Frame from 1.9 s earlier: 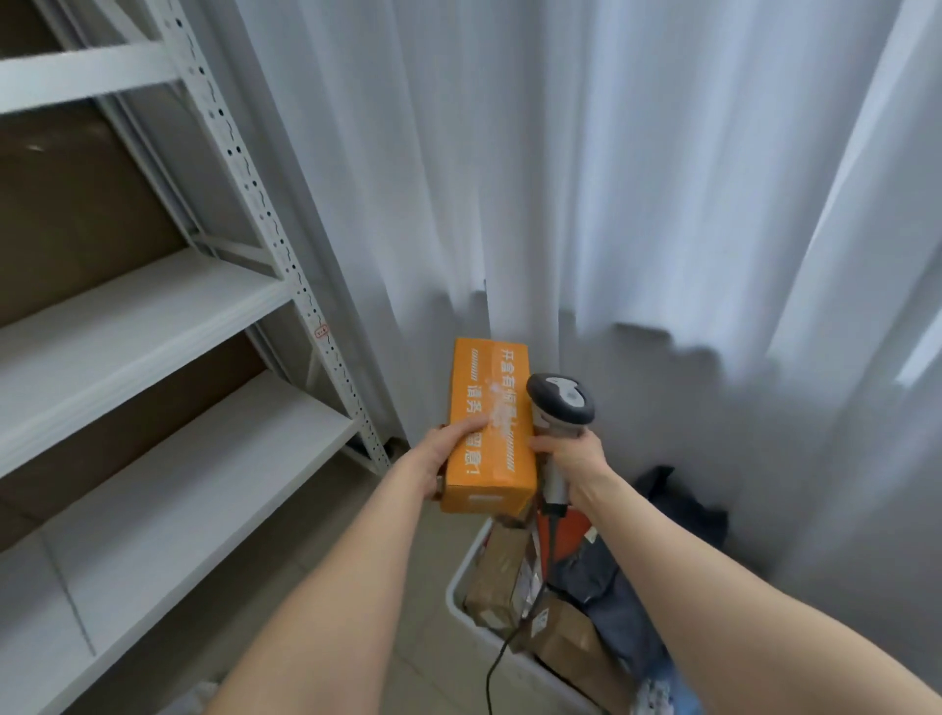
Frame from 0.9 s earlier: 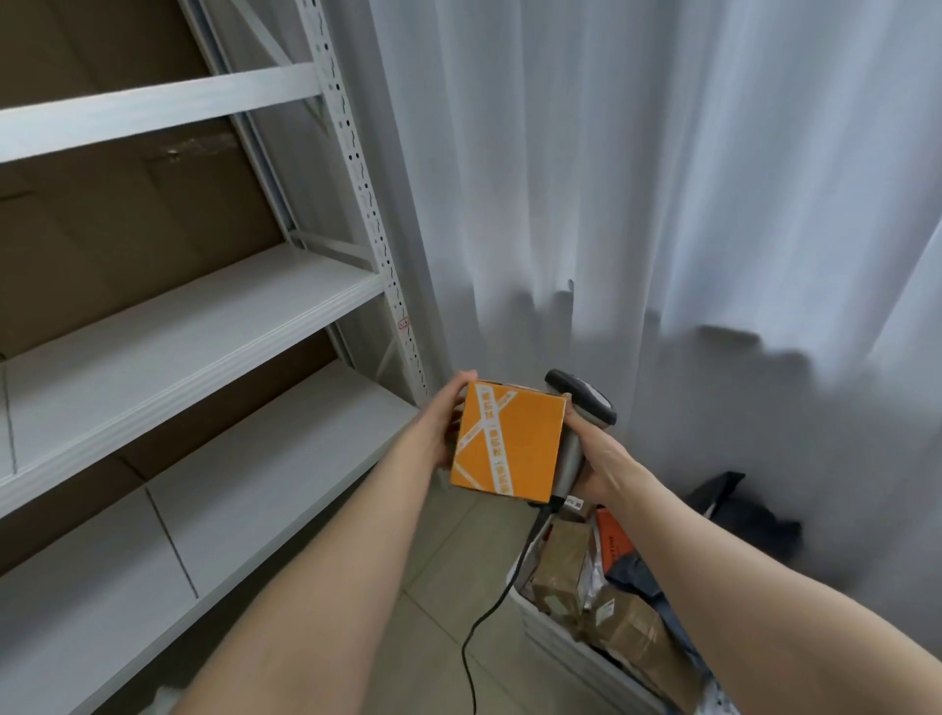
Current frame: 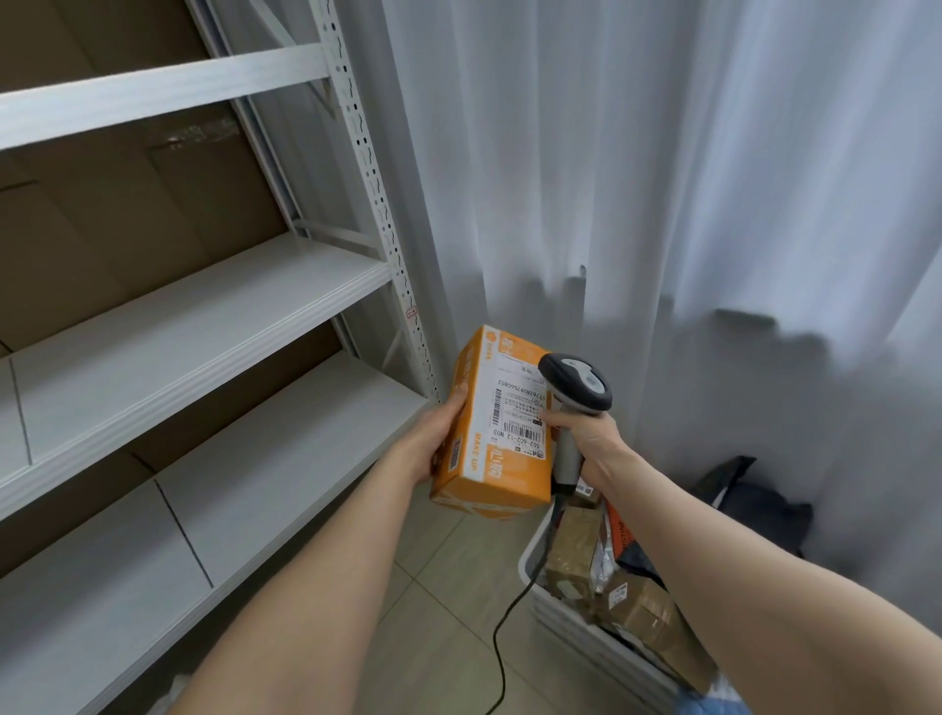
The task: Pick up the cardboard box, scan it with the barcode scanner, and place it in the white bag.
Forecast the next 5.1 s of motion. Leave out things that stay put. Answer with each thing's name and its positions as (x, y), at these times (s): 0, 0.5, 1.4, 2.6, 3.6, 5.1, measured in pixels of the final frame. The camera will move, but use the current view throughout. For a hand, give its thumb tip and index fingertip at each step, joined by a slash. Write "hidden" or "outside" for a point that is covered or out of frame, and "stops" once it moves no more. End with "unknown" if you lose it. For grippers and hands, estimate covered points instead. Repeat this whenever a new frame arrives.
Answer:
orange cardboard box: (496, 423) (484, 416) (319, 480) outside outside outside
corded barcode scanner: (573, 410) (571, 415) (452, 489) outside outside outside
white woven sack: (169, 696) (169, 696) (169, 696) (169, 696) (169, 696) outside
left hand: (475, 390)/(483, 413) (482, 417)/(451, 398) (353, 457)/(320, 441) outside outside outside
right hand: (536, 423)/(546, 406) (545, 415)/(547, 413) (432, 504)/(432, 504) outside outside outside

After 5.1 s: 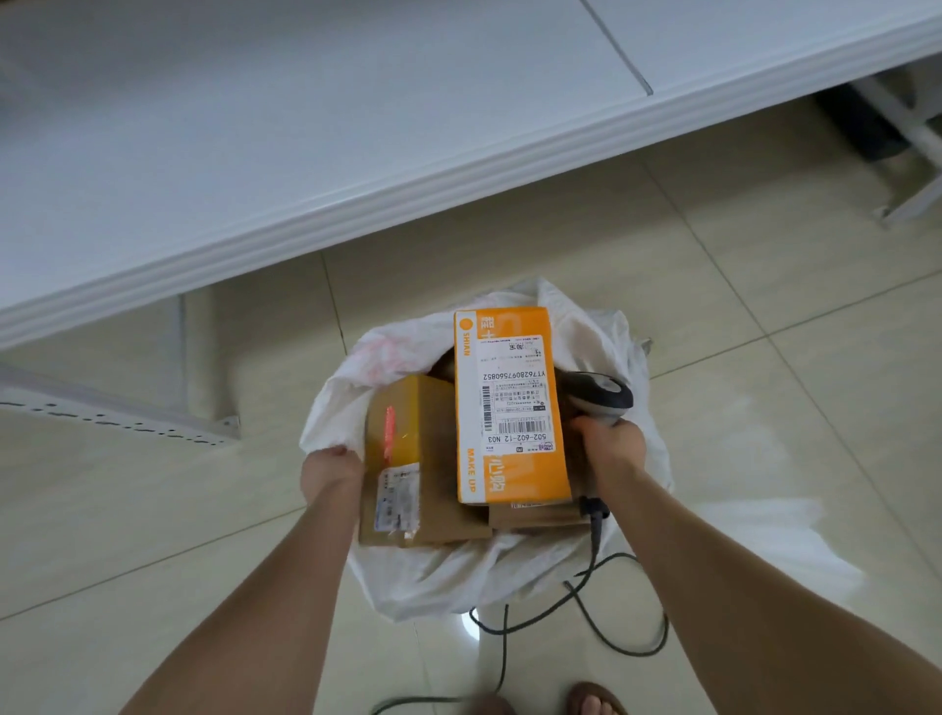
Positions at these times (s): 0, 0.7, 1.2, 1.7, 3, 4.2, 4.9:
corded barcode scanner: (595, 413) (684, 403) (602, 369) (556, 439) (529, 405) (576, 430) hidden
white woven sack: (483, 450) (500, 458) (499, 468) (534, 433) (511, 396) stops
brown box with yellow tape: (417, 461) (417, 461) (417, 461) (417, 461) (439, 403) (437, 427) hidden
left hand: (348, 459)/(343, 459) (290, 446)/(258, 406) (336, 450)/(319, 444) (356, 422)/(318, 385) (441, 386)/(407, 367) (449, 397)/(458, 400) unknown
right hand: (578, 422)/(583, 434) (653, 416)/(654, 430) (580, 388)/(583, 405) (531, 451)/(542, 450) (509, 419)/(515, 420) (526, 467)/(544, 461) unknown

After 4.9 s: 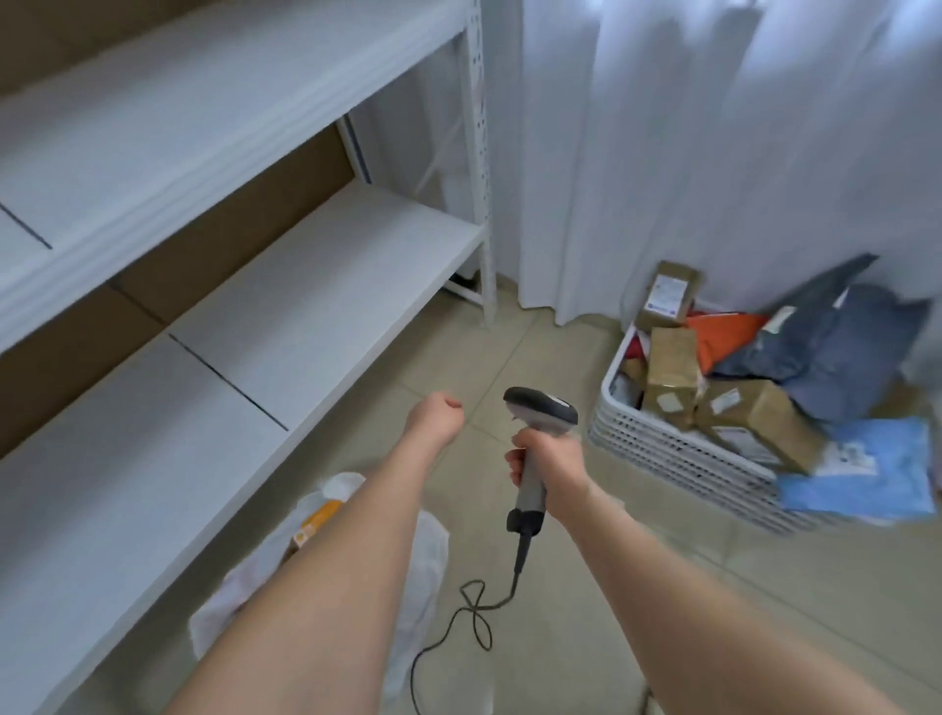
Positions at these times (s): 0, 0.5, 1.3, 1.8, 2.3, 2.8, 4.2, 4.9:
corded barcode scanner: (537, 439) (811, 350) (760, 345) (796, 310) (890, 163) (891, 129) (548, 447) (252, 636)
small brown box with white label: (671, 374) (671, 374) (679, 354) (724, 282) (797, 143) (718, 123) (487, 529) (158, 703)
left hand: (453, 414)/(460, 407) (714, 332)/(710, 329) (710, 376)/(652, 350) (720, 292)/(701, 287) (798, 176)/(745, 164) (711, 167)/(656, 150) (449, 510)/(448, 521) (195, 668)/(223, 684)
right hand: (516, 449)/(520, 444) (786, 353)/(783, 354) (742, 345)/(744, 344) (775, 307)/(779, 310) (865, 161)/(862, 169) (866, 140)/(847, 152) (512, 471)/(513, 448) (196, 654)/(239, 631)

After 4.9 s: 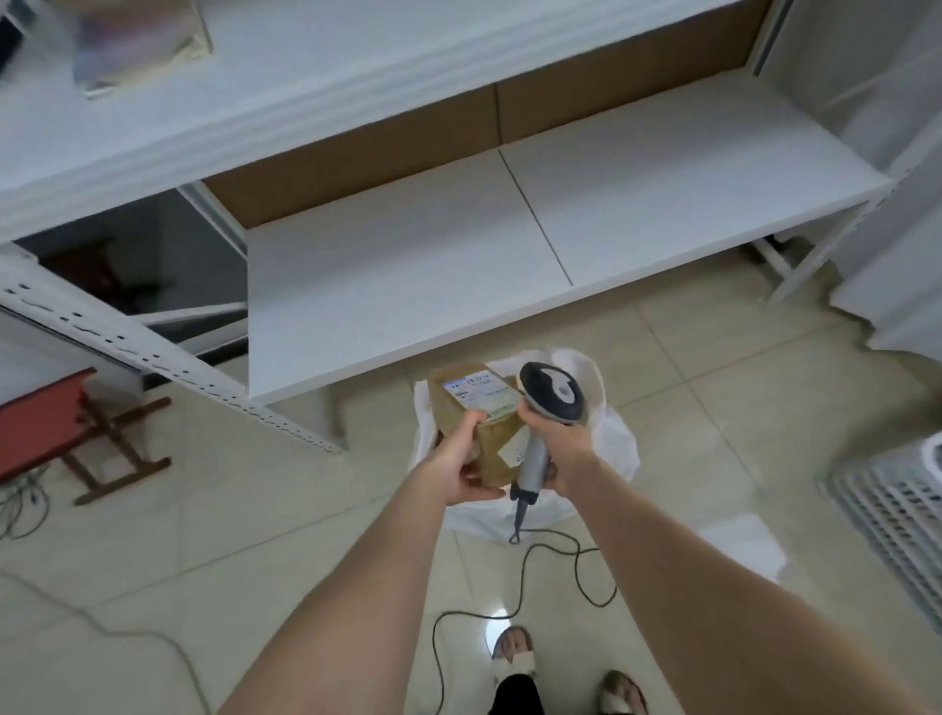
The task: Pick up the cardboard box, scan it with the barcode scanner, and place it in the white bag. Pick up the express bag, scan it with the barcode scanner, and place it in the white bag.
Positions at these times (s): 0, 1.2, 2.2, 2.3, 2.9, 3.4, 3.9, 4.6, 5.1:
corded barcode scanner: (543, 423) (486, 448) (589, 394) (637, 393) outside outside outside outside outside
small brown box with white label: (481, 420) (452, 473) (474, 493) (474, 493) hidden hidden hidden hidden hidden
white woven sack: (527, 445) (502, 445) (508, 431) (508, 431) (508, 431) (508, 431) hidden hidden hidden
left hand: (495, 416)/(497, 442) (415, 470)/(427, 462) (512, 375)/(511, 367) (546, 361)/(550, 355) outside outside outside outside outside
right hand: (510, 406)/(524, 414) (465, 454)/(482, 452) (565, 405)/(572, 400) (610, 397)/(615, 395) outside outside outside outside outside

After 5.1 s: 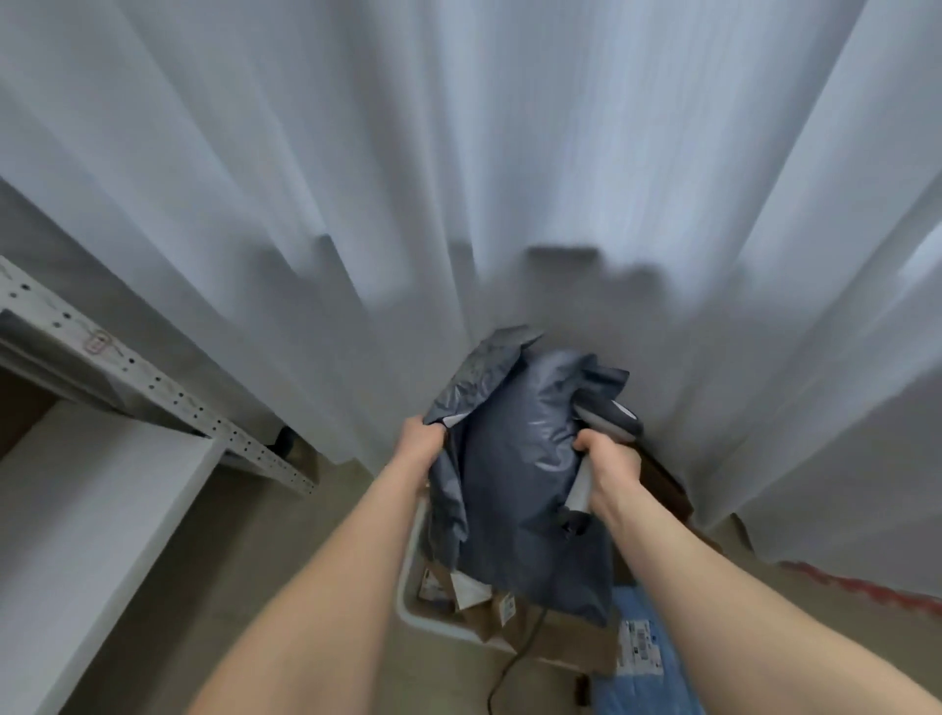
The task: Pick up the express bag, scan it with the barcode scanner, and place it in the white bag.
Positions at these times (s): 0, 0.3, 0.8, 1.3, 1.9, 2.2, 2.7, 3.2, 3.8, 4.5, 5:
corded barcode scanner: (596, 445) (553, 422) (547, 464) (420, 527) (459, 516) (467, 485) (495, 482) (342, 513) (417, 472) (376, 610) (310, 659)
dark gray express bag: (518, 472) (442, 471) (383, 546) (325, 554) (304, 550) (292, 543) (280, 489) (314, 704) (358, 642) (242, 632) (194, 644)
left hand: (449, 428)/(449, 425) (327, 403)/(317, 420) (170, 455)/(213, 476) (326, 538)/(280, 442) (205, 530)/(188, 529) (193, 531)/(215, 534) (200, 543)/(173, 531) (254, 610)/(242, 575) (238, 618)/(227, 595) (172, 598)/(150, 581) (122, 605)/(104, 592)
right hand: (566, 447)/(576, 447) (519, 427)/(535, 429) (504, 489)/(526, 472) (335, 514)/(347, 489) (392, 529)/(397, 492) (401, 501)/(446, 490) (440, 482)/(459, 475) (343, 564)/(331, 565) (379, 506)/(387, 511) (342, 638)/(343, 654) (289, 684)/outside

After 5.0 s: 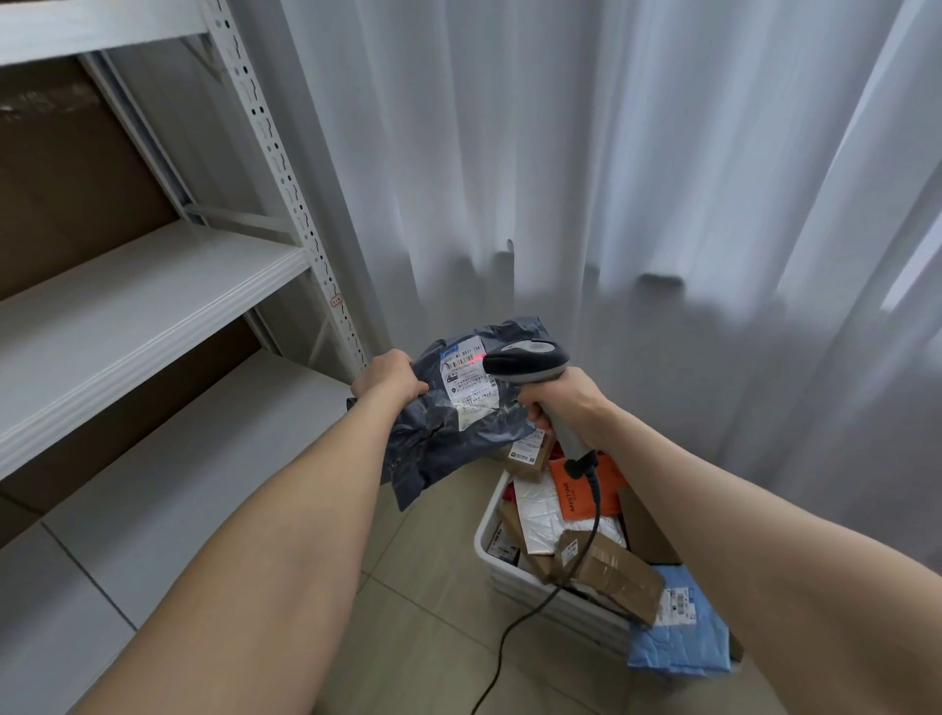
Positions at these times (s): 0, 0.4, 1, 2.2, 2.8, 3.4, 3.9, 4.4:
corded barcode scanner: (540, 388) (522, 409) (441, 591) outside outside outside outside outside
dark gray express bag: (459, 405) (444, 418) (352, 561) outside outside outside outside outside
left hand: (427, 384)/(414, 380) (412, 397)/(400, 395) (292, 598)/(287, 578) outside outside outside outside outside
right hand: (525, 402)/(527, 407) (507, 423)/(509, 429) (380, 591)/(422, 574) outside outside outside outside outside

